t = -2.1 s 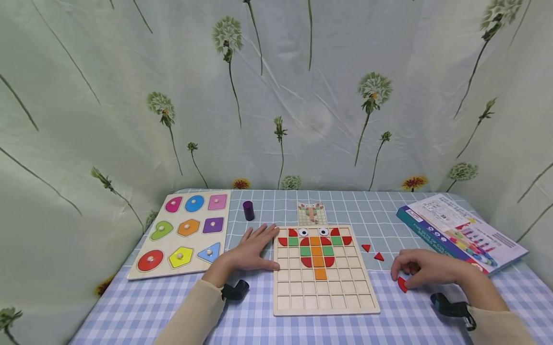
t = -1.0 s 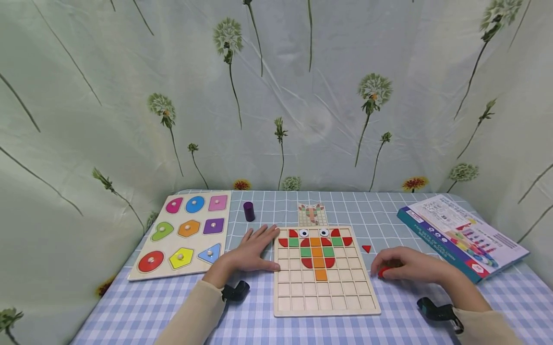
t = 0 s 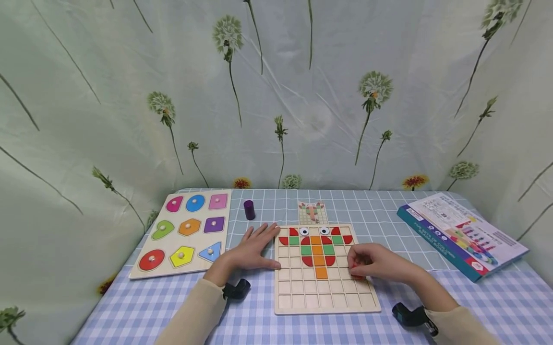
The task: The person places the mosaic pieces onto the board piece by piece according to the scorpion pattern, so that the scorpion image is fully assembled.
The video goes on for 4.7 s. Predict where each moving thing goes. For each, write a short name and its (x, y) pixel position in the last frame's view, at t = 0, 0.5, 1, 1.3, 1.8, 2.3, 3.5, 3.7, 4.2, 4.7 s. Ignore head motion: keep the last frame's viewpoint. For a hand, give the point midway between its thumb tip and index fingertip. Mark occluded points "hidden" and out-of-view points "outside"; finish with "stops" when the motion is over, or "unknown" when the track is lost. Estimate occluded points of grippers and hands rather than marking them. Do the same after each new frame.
red quarter-circle mosaic piece: (354, 271) (335, 275) (328, 283) (325, 285) stops
right hand: (347, 271) (330, 276) (325, 285) (323, 290) (324, 287) (324, 288) (347, 253) (355, 247) (364, 249) (366, 252)

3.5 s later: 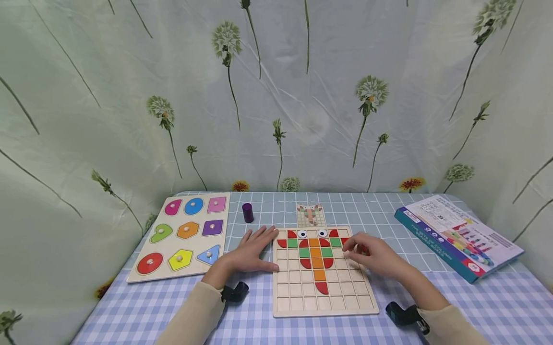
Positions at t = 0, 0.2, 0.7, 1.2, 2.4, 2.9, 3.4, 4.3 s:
red triangle mosaic piece: hidden hidden (364, 248) (365, 250) (345, 272) (336, 285) stops
right hand: (345, 255) (353, 249) (362, 250) (364, 254) (341, 274) (333, 286) (331, 293) (367, 263)

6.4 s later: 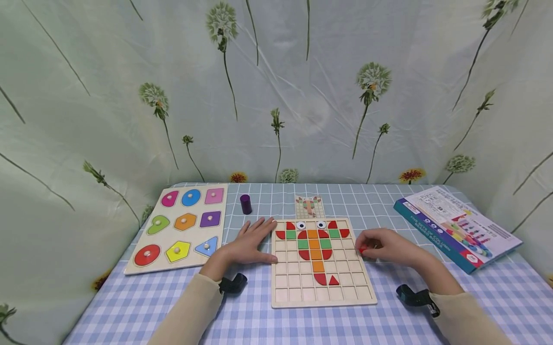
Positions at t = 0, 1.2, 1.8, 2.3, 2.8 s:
red triangle mosaic piece: (362, 250) (335, 289) stops
right hand: (357, 254) (330, 291) stops

